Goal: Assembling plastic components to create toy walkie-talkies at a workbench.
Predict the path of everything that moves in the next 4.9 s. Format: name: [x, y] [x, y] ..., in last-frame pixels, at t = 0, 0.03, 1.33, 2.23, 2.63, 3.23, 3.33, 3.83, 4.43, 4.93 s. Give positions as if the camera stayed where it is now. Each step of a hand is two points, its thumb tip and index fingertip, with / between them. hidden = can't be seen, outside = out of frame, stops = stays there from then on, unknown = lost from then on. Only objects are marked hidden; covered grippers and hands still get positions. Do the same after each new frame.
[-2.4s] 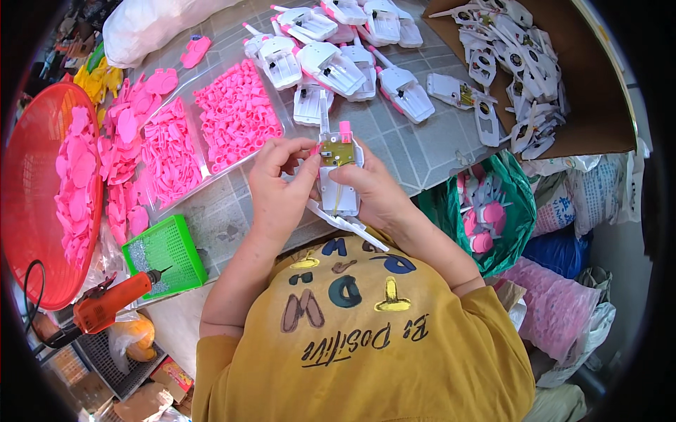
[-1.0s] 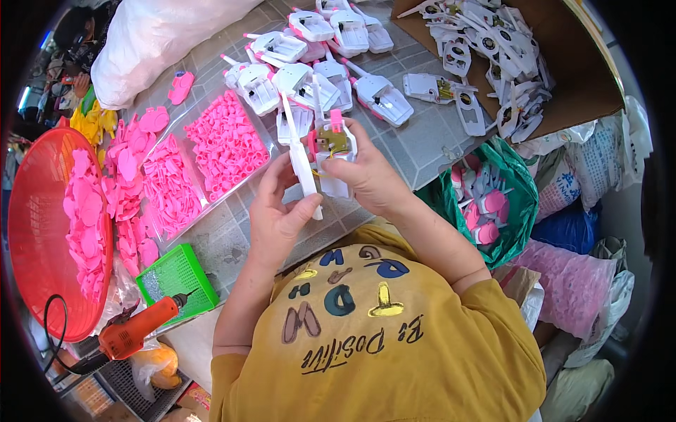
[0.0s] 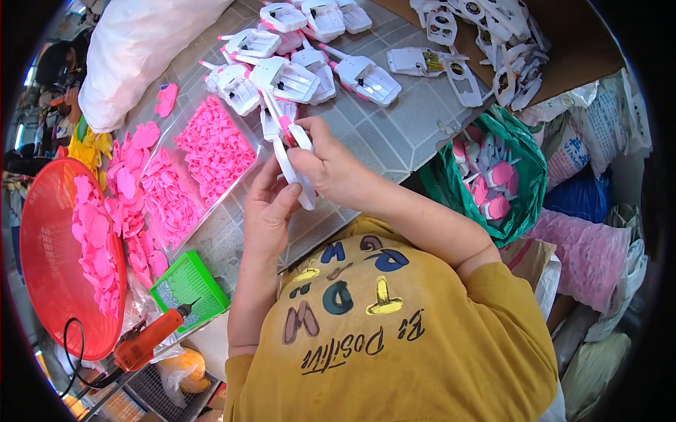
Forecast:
white toy walkie-talkie with pink knob: [296, 158] [296, 158] [321, 139] [312, 185] [312, 194] [321, 193] stops
small pink antenna cap: hidden hidden hidden hidden hidden hidden hidden [253, 141] [271, 154] [280, 143]
left hand: [297, 184]/[282, 149] [298, 185]/[283, 149] [322, 182]/[311, 166] [272, 155]/[274, 146] [264, 157]/[267, 150] [207, 108]/[211, 102] [207, 108]/[211, 102] [239, 137]/[244, 130] [260, 149]/[266, 142] [243, 160]/[245, 135]
right hand: [287, 152]/[294, 127] [286, 151]/[294, 127] [334, 94]/[305, 97] [300, 186]/[289, 168] [294, 187]/[290, 178] [296, 180]/[294, 174] [295, 180]/[293, 175] [293, 186]/[289, 174] [294, 192]/[291, 180] [299, 182]/[296, 174]

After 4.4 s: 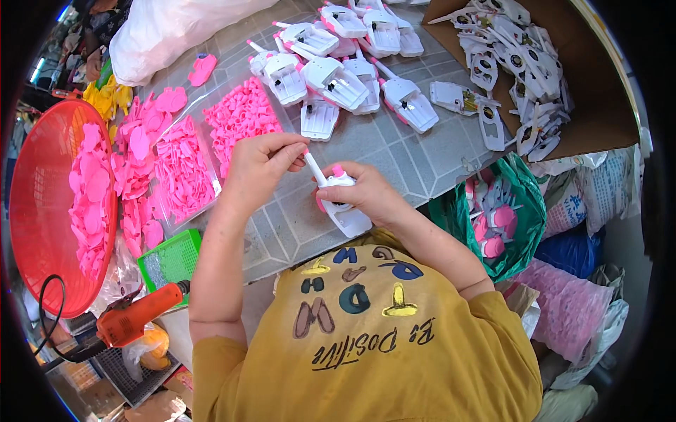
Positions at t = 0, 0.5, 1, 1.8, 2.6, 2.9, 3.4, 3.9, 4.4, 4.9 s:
white toy walkie-talkie with pink knob: [343, 204] [342, 201] [349, 191] [354, 174] [360, 166] [350, 157] [360, 147] [342, 160] [333, 156] [349, 48]
small pink antenna cap: [305, 151] [315, 143] [336, 118] [356, 96] [365, 93] [371, 82] [395, 73] [270, 136] [275, 136] [311, 6]
pink faceplate cover: hidden hidden hidden [330, 170] [347, 173] [343, 157] [345, 141] [345, 154] [336, 150] hidden
left hand: [297, 144]/[302, 139] [278, 150]/[286, 127] [155, 204]/[148, 211] [303, 196]/[319, 159] [324, 205]/[334, 171] [348, 194]/[329, 145] [340, 181]/[334, 148] [344, 178]/[323, 134] [345, 165]/[321, 136] [335, 193]/[337, 181]
right hand: [320, 194]/[316, 181] [325, 185]/[322, 176] [335, 160]/[329, 159] [386, 128]/[337, 134] [341, 159]/[348, 128] [365, 137]/[350, 117] [376, 149]/[358, 116] [339, 174]/[346, 139] [335, 175]/[342, 142] [338, 41]/[354, 28]

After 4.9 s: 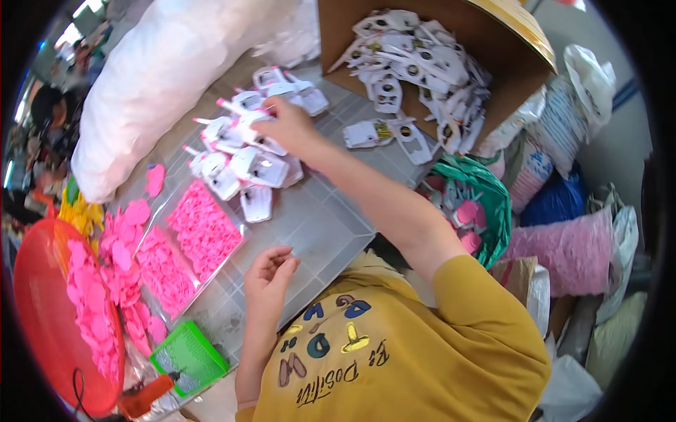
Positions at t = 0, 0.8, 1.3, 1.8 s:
white wired casing halves with circuit board: [384, 133] [391, 136] [370, 183] [292, 228]
left hand: [289, 261]/[288, 249] [308, 260]/[308, 250] [308, 238]/[315, 233] [264, 236]/[280, 211]
right hand: [252, 127]/[264, 108] [366, 144]/[352, 132] [377, 194]/[354, 178] [328, 243]/[310, 217]

